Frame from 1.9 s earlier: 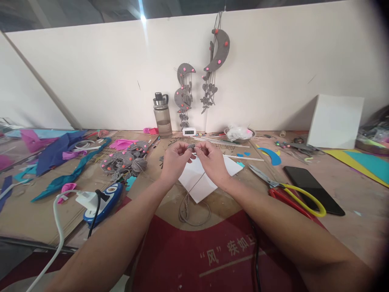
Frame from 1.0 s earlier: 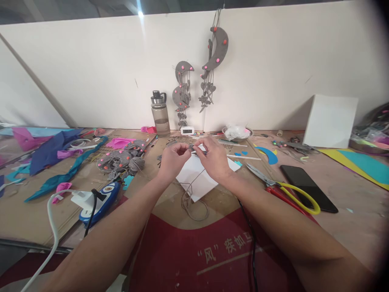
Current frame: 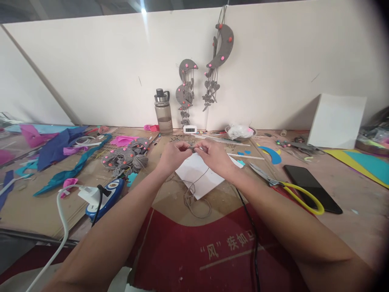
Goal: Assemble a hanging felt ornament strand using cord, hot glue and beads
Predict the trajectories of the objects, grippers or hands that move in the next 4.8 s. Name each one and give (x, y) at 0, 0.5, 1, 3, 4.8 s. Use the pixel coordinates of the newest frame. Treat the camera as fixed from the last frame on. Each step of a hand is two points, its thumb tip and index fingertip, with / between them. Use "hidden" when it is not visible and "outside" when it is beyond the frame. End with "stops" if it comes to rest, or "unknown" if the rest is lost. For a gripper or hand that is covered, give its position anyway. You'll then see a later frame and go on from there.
small grey ornament piece: (193, 148) (197, 151) (194, 150) (196, 148) (181, 142)
left hand: (191, 152)/(191, 155) (196, 154)/(196, 155) (190, 152)/(190, 154) (198, 148)/(194, 149) (183, 144)/(180, 144)
right hand: (196, 150)/(194, 150) (199, 149)/(199, 151) (198, 150)/(195, 150) (198, 149)/(199, 151) (216, 151)/(217, 149)

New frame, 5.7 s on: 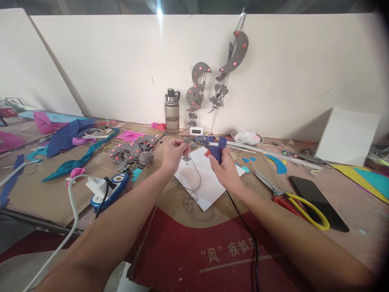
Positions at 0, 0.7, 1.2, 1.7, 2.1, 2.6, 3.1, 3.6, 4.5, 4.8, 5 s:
small grey ornament piece: (188, 144) (188, 143) (188, 144) (187, 144) (188, 142) (189, 144) (188, 144) (189, 145) (201, 149) (204, 151) (205, 152)
left hand: (189, 144)/(185, 143) (188, 144)/(185, 144) (188, 144)/(187, 145) (188, 144)/(184, 144) (188, 143)/(187, 145) (190, 144)/(189, 146) (188, 145)/(188, 146) (190, 145)/(187, 146) (201, 153)/(198, 153) (204, 156)/(204, 155) (207, 155)/(205, 155)
right hand: (211, 155)/(212, 147) (209, 157)/(211, 147) (208, 158)/(210, 148) (213, 153)/(214, 149) (212, 154)/(214, 152) (212, 154)/(216, 153) (212, 155)/(215, 153) (218, 153)/(218, 153) (207, 153)/(205, 151) (207, 155)/(207, 156) (209, 154)/(208, 156)

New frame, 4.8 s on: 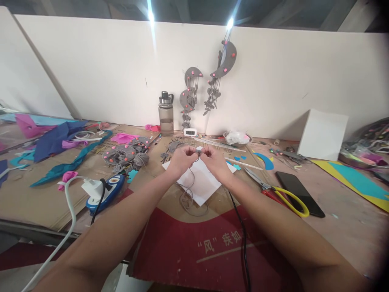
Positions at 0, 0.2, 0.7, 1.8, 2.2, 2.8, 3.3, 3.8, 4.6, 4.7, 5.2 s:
red and yellow scissors: (271, 188) (271, 188) (271, 188) (271, 188) (271, 188) (271, 188) (271, 188) (271, 188) (271, 188) (268, 189) (271, 178)
small grey ornament piece: (198, 151) (200, 152) (198, 153) (196, 151) (197, 151) (194, 151) (197, 150) (191, 147) (191, 147) (190, 146) (191, 149)
left hand: (199, 155)/(198, 155) (201, 154)/(200, 154) (199, 159)/(199, 160) (197, 152)/(195, 153) (198, 151)/(196, 154) (196, 151)/(194, 154) (197, 150)/(195, 153) (192, 147)/(189, 150) (189, 147)/(188, 150) (189, 147)/(189, 149) (192, 148)/(188, 151)
right hand: (201, 154)/(201, 155) (203, 153)/(202, 155) (199, 152)/(202, 156) (198, 156)/(200, 153) (198, 156)/(200, 157) (197, 158)/(198, 159) (201, 155)/(200, 159) (220, 148)/(214, 147) (271, 195)/(273, 189) (275, 198)/(272, 186) (271, 186)/(265, 169)

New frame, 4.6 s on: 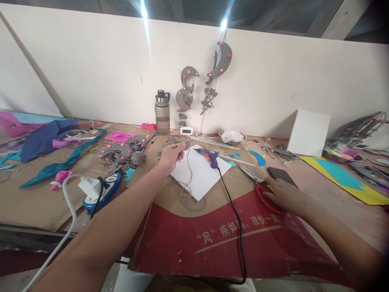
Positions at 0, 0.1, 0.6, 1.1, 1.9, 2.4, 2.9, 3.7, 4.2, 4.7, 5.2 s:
red and yellow scissors: (261, 183) (261, 183) (264, 172) (220, 158) (220, 161) (219, 161) (218, 162) (222, 186) (251, 176) stops
right hand: (264, 188)/(265, 183) (267, 191)/(264, 180) (264, 180)/(257, 164) (228, 166)/(220, 153) (225, 165)/(218, 154) (224, 167)/(217, 154) (225, 168)/(216, 155) (226, 192)/(221, 185) (249, 180)/(254, 176) (216, 165)/(214, 156) (183, 178)/(182, 181)

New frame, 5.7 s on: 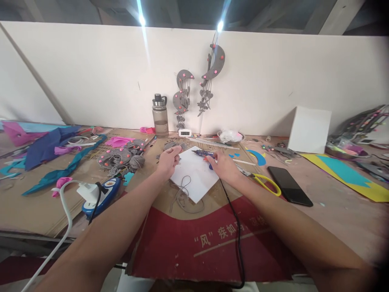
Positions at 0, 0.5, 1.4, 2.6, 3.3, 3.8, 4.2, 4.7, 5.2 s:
blue hot glue gun: (209, 157) (209, 155) (210, 153) (196, 161) (193, 163) (191, 164) stops

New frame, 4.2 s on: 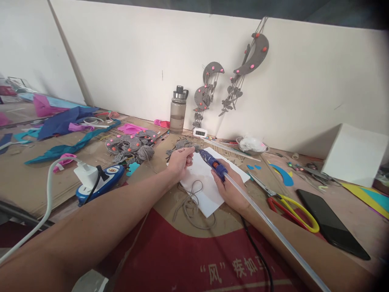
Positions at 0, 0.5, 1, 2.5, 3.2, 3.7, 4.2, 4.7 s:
blue hot glue gun: (215, 165) (214, 165) (214, 166) (223, 164) (221, 174) stops
red and yellow scissors: (275, 197) (275, 197) (275, 197) (275, 197) (275, 197) (276, 198) (257, 167) (224, 174)
small grey ornament piece: (196, 148) (195, 148) (196, 149) (190, 147) (193, 148) (199, 145) (205, 147) (203, 149)
left hand: (197, 148)/(191, 154) (195, 147)/(190, 153) (196, 148)/(191, 153) (192, 146)/(187, 148) (196, 148)/(189, 149) (202, 146)/(195, 148) (207, 148)/(199, 151) (206, 150)/(199, 152)
right hand: (214, 173)/(212, 161) (214, 174)/(212, 161) (214, 174)/(212, 162) (220, 171)/(219, 158) (265, 172)/(264, 177) (276, 205)/(275, 199) (257, 180)/(254, 155) (218, 180)/(218, 178)

